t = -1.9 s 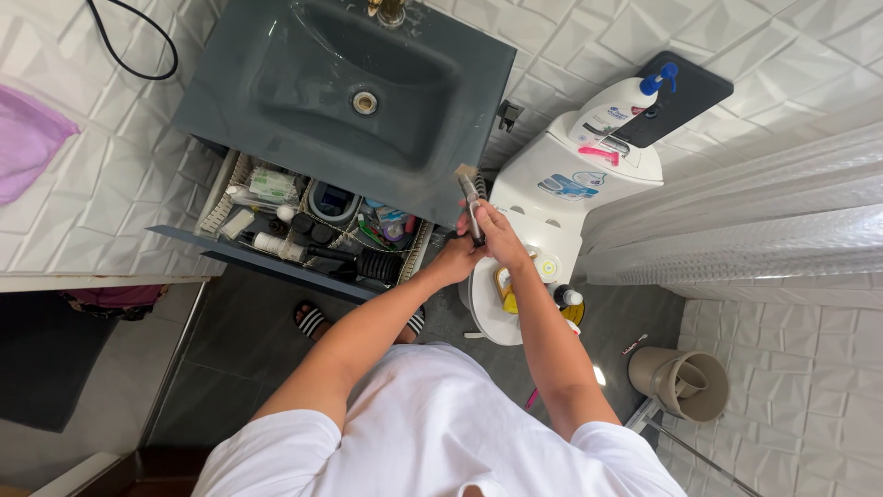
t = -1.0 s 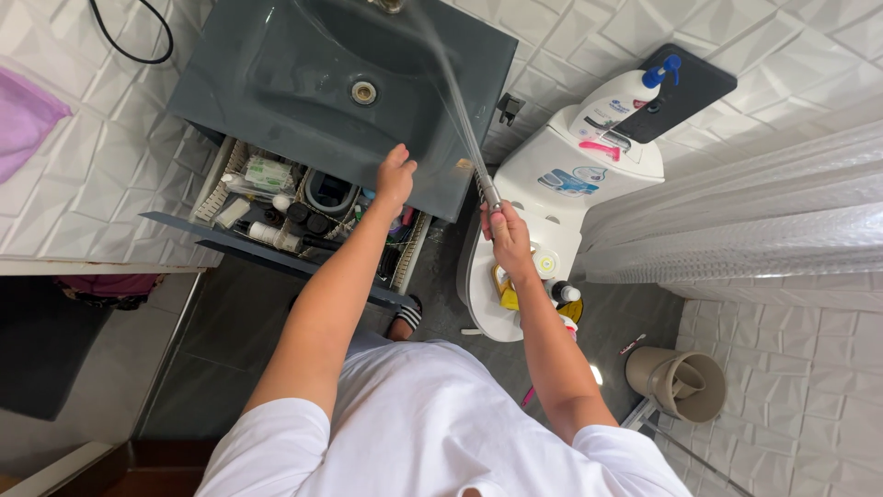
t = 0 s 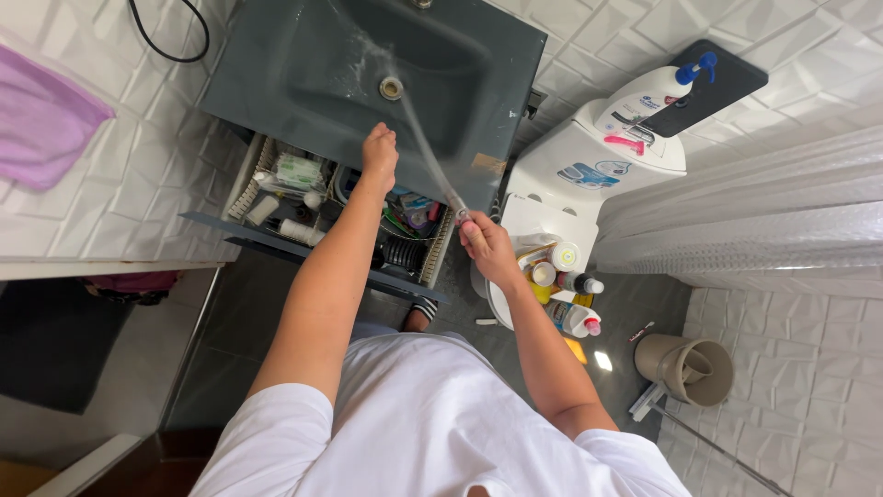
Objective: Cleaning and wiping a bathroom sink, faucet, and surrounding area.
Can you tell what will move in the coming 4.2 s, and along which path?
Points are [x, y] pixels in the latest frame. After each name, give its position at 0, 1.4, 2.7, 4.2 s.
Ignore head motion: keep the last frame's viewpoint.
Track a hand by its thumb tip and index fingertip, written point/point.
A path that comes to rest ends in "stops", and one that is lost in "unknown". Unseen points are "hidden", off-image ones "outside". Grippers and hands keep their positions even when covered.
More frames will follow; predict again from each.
chrome handheld bidet sprayer: [462, 217] outside outside outside
left hand: [394, 133]/[385, 123] [402, 65]/[399, 51] outside outside
right hand: [467, 221]/[457, 224] outside outside outside

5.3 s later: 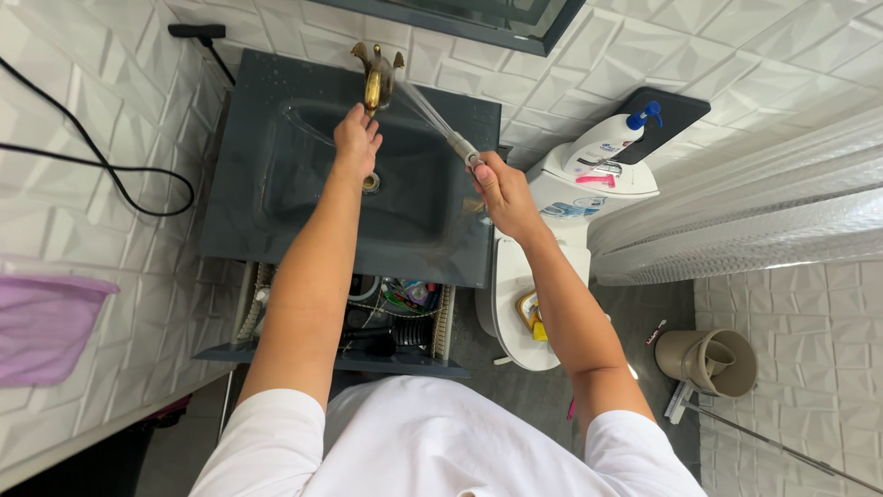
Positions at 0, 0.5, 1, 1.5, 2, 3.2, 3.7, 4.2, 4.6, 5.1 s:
chrome handheld bidet sprayer: [472, 159] [476, 245] [512, 240] [453, 199] [332, 152] [371, 168] [410, 157] [407, 122] stops
left hand: [359, 107]/[360, 106] [396, 162]/[400, 162] [440, 173]/[440, 169] [387, 125]/[391, 118] [340, 121]/[350, 118] [368, 119]/[380, 120] [387, 71]/[403, 81] [386, 76]/[398, 86] stops
right hand: [469, 170]/[464, 179] [479, 248]/[476, 244] [526, 240]/[516, 243] [454, 209]/[458, 204] [328, 166]/[352, 167] [369, 175]/[384, 169] [410, 170]/[420, 152] [411, 137]/[411, 114] [413, 131]/[409, 112] [414, 130]/[410, 111]

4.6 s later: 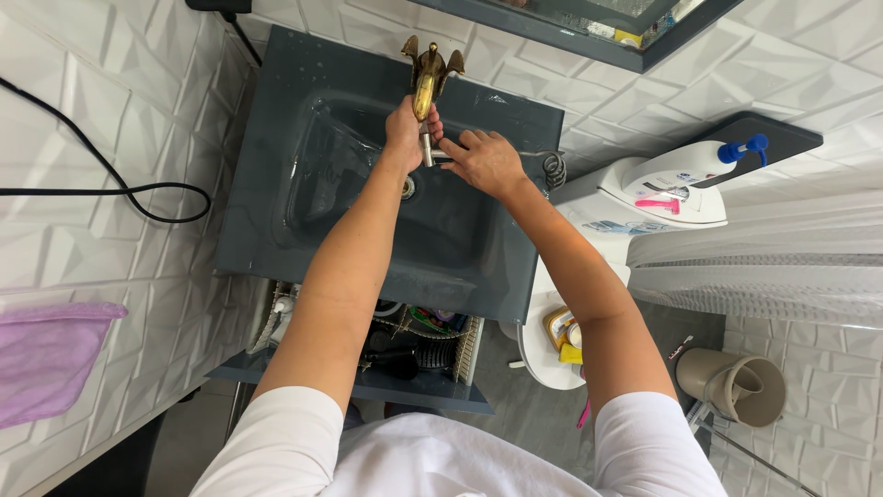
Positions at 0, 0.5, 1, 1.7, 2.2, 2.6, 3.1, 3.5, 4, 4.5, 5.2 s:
chrome handheld bidet sprayer: [437, 153] [438, 153] [436, 153] [432, 157] [423, 138] [420, 135] [418, 136] [418, 137] [425, 146] [444, 139] [485, 100]
left hand: [415, 93]/[430, 108] [417, 94]/[432, 107] [415, 92]/[434, 107] [410, 96]/[421, 102] [410, 77]/[434, 104] [404, 73]/[427, 106] [403, 75]/[426, 108] [402, 75]/[425, 109] [410, 87]/[428, 90] [412, 76]/[421, 82] [400, 53]/[415, 55]
right hand: [444, 166]/[442, 143] [446, 165]/[443, 142] [443, 166]/[442, 142] [435, 180]/[437, 150] [428, 157]/[429, 128] [430, 150]/[420, 122] [431, 150]/[419, 123] [429, 150]/[419, 123] [421, 160]/[424, 140] [444, 147]/[445, 137] [490, 99]/[477, 117]

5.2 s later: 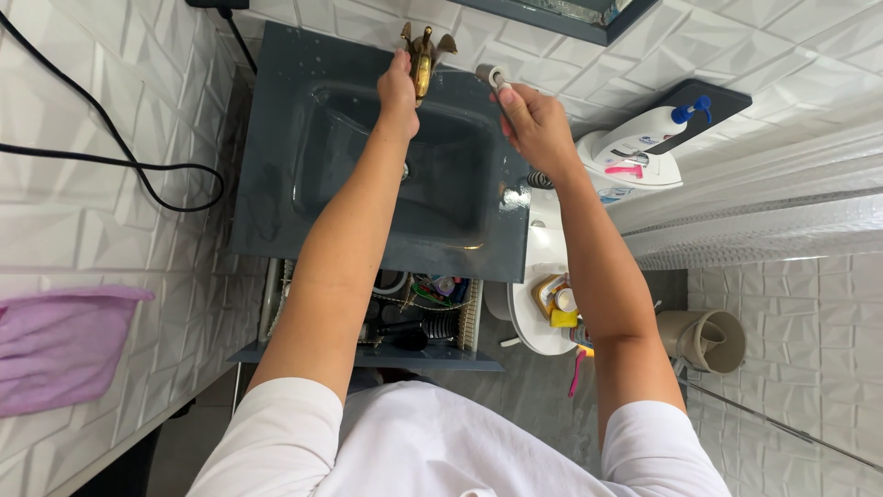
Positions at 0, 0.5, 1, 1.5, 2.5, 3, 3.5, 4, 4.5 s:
chrome handheld bidet sprayer: [498, 83] [481, 34] [504, 54] [530, 53] [551, 153] [583, 200] [585, 211] [512, 304] [406, 293]
left hand: [398, 48]/[409, 49] [403, 66]/[413, 68] [421, 41]/[430, 44] [411, 27]/[429, 29] [422, 101]/[424, 95] [445, 134]/[442, 122] [454, 146]/[450, 134] [386, 166]/[382, 153] [295, 163]/[298, 151]
right hand: [505, 81]/[489, 100] [482, 26]/[479, 57] [506, 34]/[488, 60] [533, 36]/[507, 60] [557, 157]/[536, 161] [597, 212]/[573, 201] [600, 217]/[578, 209] [509, 321]/[509, 299] [414, 297]/[413, 273]

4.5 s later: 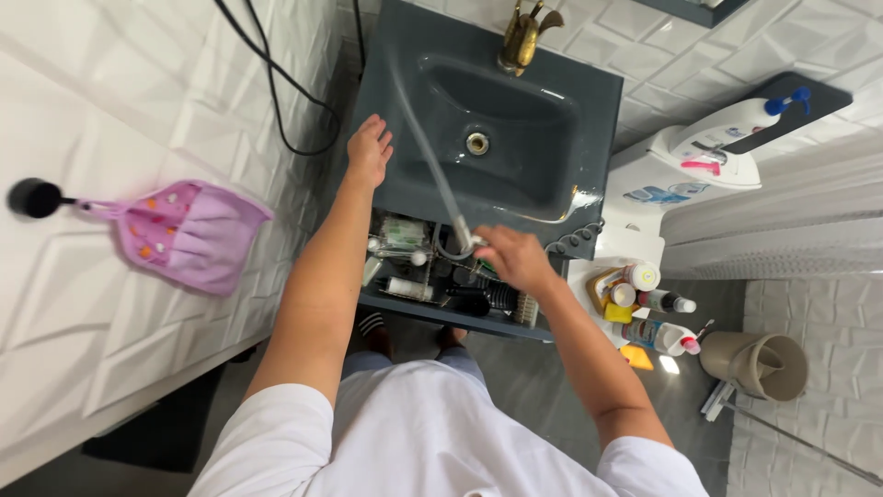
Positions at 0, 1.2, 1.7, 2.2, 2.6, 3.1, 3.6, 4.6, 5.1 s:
chrome handheld bidet sprayer: [473, 240] [459, 245] [399, 237] [414, 214] [525, 207] [597, 176] [583, 160] [642, 162] [662, 149]
left hand: [376, 120]/[377, 111] [354, 102]/[359, 112] [341, 116]/[348, 124] [356, 100]/[363, 113] [394, 111]/[395, 121] [455, 111]/[447, 123] [462, 117]/[448, 126] [528, 137]/[522, 134] [526, 151]/[515, 135]
right hand: [481, 244]/[483, 223] [461, 266]/[463, 246] [411, 250]/[409, 232] [419, 237]/[418, 219] [517, 228]/[519, 214] [586, 188]/[584, 179] [586, 155]/[578, 148] [632, 168]/[623, 162] [631, 157]/[640, 133]

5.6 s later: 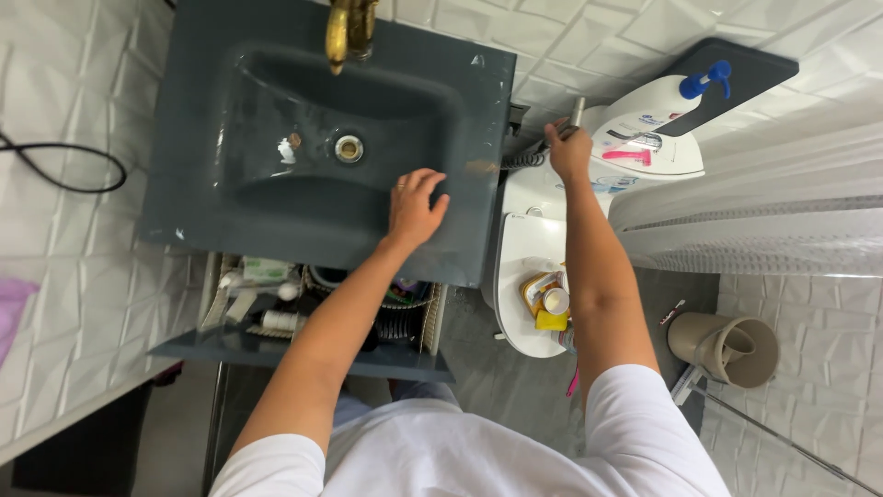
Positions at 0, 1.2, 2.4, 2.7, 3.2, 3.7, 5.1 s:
chrome handheld bidet sprayer: [573, 121] [520, 126] [516, 117] hidden hidden hidden hidden
upper vanity drawer with baskets and hairbrushes: [315, 315] [315, 315] [315, 315] [324, 293] [309, 277] [291, 313] [291, 313]
left hand: [444, 197]/[440, 175] [477, 182]/[475, 165] [190, 351]/[178, 342] [234, 331]/[233, 315] [243, 293]/[226, 263] [250, 325]/[232, 313] [391, 351]/[391, 345]
right hand: [547, 126]/[556, 127] [499, 137]/[515, 130] [460, 350]/[469, 343] [462, 342]/[472, 334] [460, 290]/[471, 282] [429, 332]/[428, 330] [447, 388]/[445, 383]

